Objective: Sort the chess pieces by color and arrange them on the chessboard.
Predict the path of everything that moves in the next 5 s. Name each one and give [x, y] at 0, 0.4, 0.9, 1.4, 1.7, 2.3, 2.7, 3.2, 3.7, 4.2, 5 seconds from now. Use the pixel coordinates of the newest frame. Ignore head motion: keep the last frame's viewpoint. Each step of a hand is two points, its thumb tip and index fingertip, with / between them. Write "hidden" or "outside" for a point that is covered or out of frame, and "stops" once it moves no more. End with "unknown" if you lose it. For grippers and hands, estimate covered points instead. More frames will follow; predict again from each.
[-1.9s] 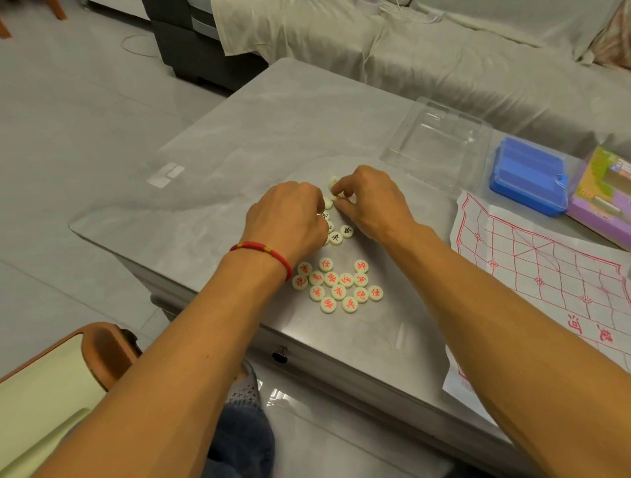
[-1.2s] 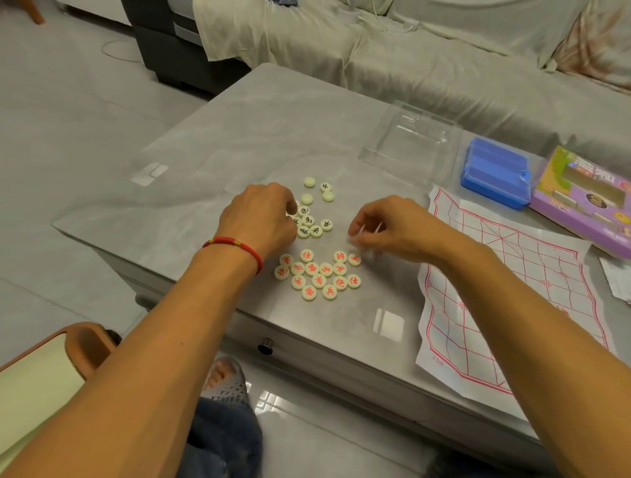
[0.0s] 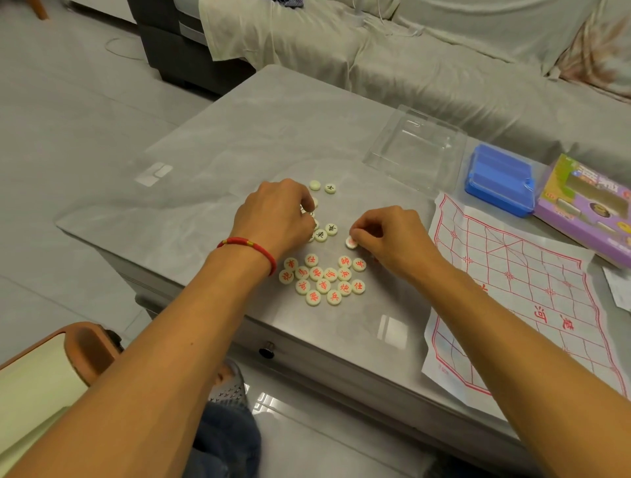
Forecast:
red-character chess piece: [352, 241] [341, 255] stops
black-character chess piece: [314, 185] [314, 185] [314, 185] [314, 185] [314, 185] [314, 185] [313, 185] [323, 187] [320, 197] stops
black-character chess piece: [330, 187] [330, 187] [341, 196] [330, 213] [327, 218] stops
left hand: [305, 211]/[311, 202] [300, 210]/[306, 197] [248, 231]/[259, 199] [267, 251]/[251, 201] [265, 250]/[253, 200] [263, 250]/[259, 202] [262, 249]/[259, 203] [266, 246]/[258, 202] [282, 239]/[260, 213] [312, 261]/[309, 228] [452, 279]/[448, 256]
right hand: [355, 228]/[352, 228] [347, 216]/[344, 212] [338, 198]/[340, 191] [325, 206]/[325, 198] [310, 203]/[307, 199] [321, 193]/[319, 197] [318, 186]/[322, 187] [328, 181]/[325, 185] [334, 200]/[337, 187] [367, 274]/[361, 254] [484, 314]/[506, 285]

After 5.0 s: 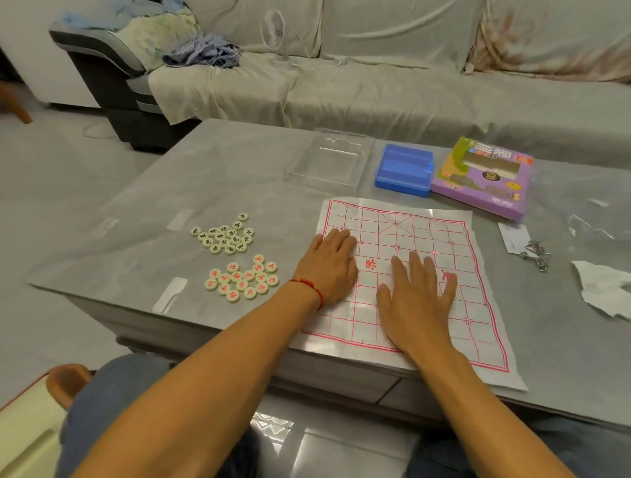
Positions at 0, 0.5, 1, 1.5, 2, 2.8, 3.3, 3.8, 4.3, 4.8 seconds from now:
left hand: [355, 258]/[354, 241] [332, 262]/[333, 241] [249, 295]/[245, 274] [255, 297]/[254, 286] [246, 301]/[241, 291] [241, 306]/[241, 291] [246, 303]/[241, 285] [248, 295]/[237, 284] [342, 239]/[337, 229] [402, 233]/[393, 221]
right hand: [381, 281]/[399, 253] [364, 280]/[375, 252] [261, 282]/[256, 263] [255, 297]/[253, 276] [258, 294]/[255, 289] [254, 296]/[250, 289] [258, 289]/[256, 277] [264, 283]/[262, 270] [387, 228]/[392, 217] [426, 238]/[431, 231]

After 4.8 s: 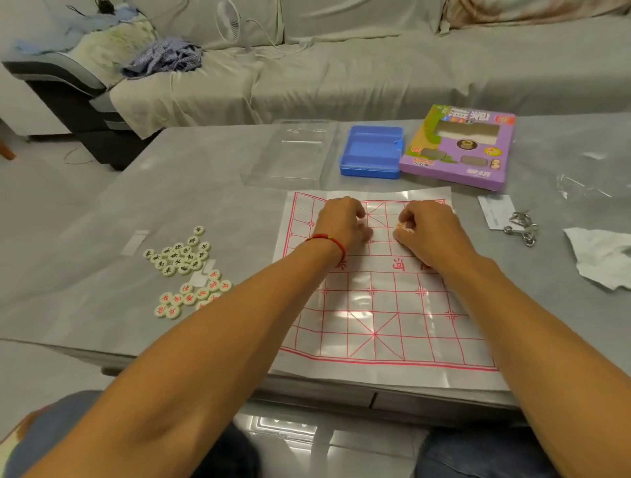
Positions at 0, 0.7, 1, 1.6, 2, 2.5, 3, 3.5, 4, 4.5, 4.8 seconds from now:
left hand: [370, 225]/[361, 212] [218, 300]/[212, 278] [211, 295]/[212, 282] [206, 300]/[205, 288] [211, 301]/[208, 290] [332, 240]/[328, 231] [286, 247]/[296, 232] [201, 303]/[199, 300] [208, 300]/[211, 287] [280, 232]/[279, 222] [337, 222]/[336, 218]
right hand: [397, 227]/[403, 218] [222, 291]/[213, 272] [214, 296]/[212, 281] [223, 290]/[219, 282] [230, 271]/[221, 265] [363, 236]/[362, 222] [315, 255]/[314, 239] [210, 302]/[221, 288] [216, 291]/[218, 288] [304, 220]/[305, 204] [386, 214]/[390, 204]

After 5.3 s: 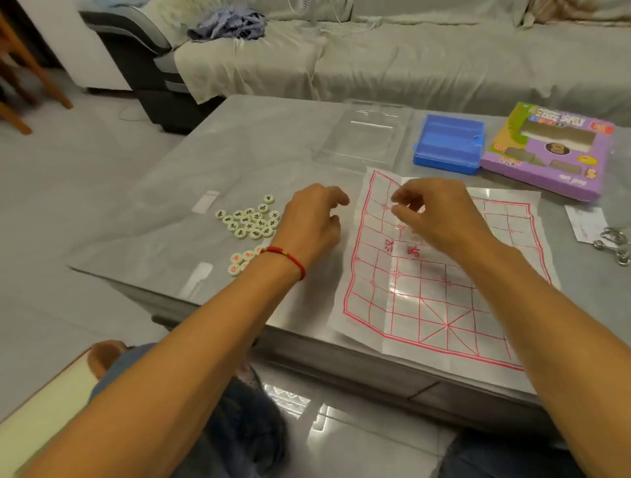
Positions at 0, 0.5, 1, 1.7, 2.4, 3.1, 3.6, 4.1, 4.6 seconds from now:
left hand: [333, 213]/[345, 195] [253, 272]/[243, 244] [261, 265]/[256, 257] [405, 229]/[407, 209] [380, 200]/[388, 190] [236, 254]/[257, 231] [354, 256]/[364, 243] [290, 239]/[300, 233] [256, 241]/[259, 246]
right hand: [391, 207]/[392, 193] [254, 259]/[244, 246] [271, 255]/[269, 249] [448, 229]/[454, 217] [442, 226]/[445, 213] [265, 260]/[272, 253] [437, 232]/[446, 221] [305, 220]/[306, 202] [276, 237]/[280, 234]

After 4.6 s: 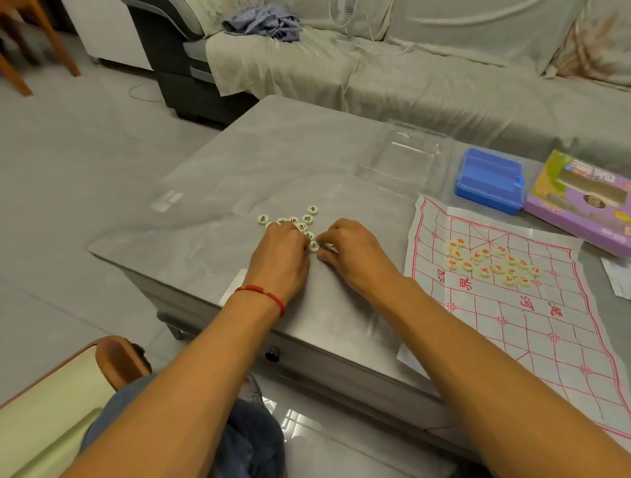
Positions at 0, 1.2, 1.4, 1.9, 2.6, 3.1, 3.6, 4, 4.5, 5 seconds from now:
left hand: [299, 253]/[301, 258] [309, 275]/[303, 270] [329, 269]/[324, 262] [499, 333]/[490, 314] [293, 255]/[284, 231] [302, 249]/[291, 244] [302, 251]/[295, 234] [301, 255]/[301, 252] [501, 353]/[509, 333] [395, 284]/[404, 274]
right hand: [320, 251]/[321, 248] [474, 307]/[472, 288] [514, 339]/[512, 323] [526, 335]/[520, 318] [312, 257]/[306, 229] [318, 252]/[320, 248] [324, 254]/[324, 250] [398, 264]/[397, 247] [557, 359]/[553, 339] [512, 332]/[503, 320]

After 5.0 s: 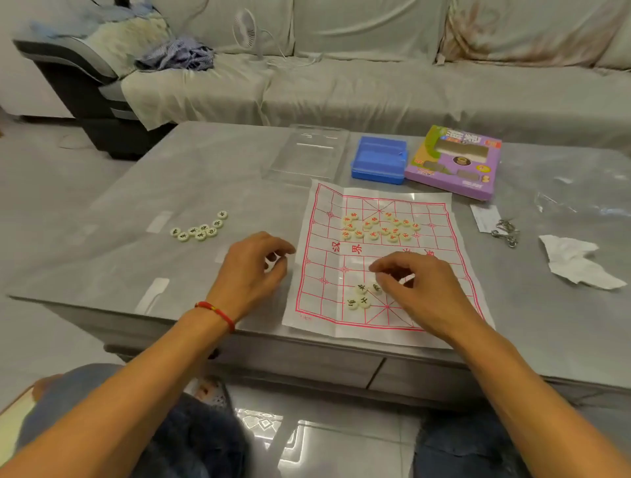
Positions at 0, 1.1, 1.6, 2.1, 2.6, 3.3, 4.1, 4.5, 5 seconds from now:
black-character chess piece: [222, 215] [233, 235] [239, 250] [406, 260] hidden hidden hidden hidden hidden
black-character chess piece: [175, 233] [180, 245] [192, 262] hidden hidden hidden hidden hidden hidden
black-character chess piece: [217, 224] [231, 235] [237, 251] [413, 263] hidden hidden hidden hidden hidden
left hand: [284, 260]/[292, 250] [185, 242]/[180, 240] [200, 263]/[198, 261] [352, 261]/[351, 252] [340, 264]/[336, 250] [203, 236]/[196, 243] [205, 247]/[206, 240] [327, 263]/[325, 249] [355, 298]/[352, 281]
right hand: [377, 276]/[371, 268] [234, 235]/[241, 233] [232, 252]/[240, 245] [398, 264]/[402, 252] [392, 262]/[392, 252] [208, 237]/[204, 215] [223, 241]/[224, 233] [340, 257]/[343, 246] [401, 307]/[402, 291]

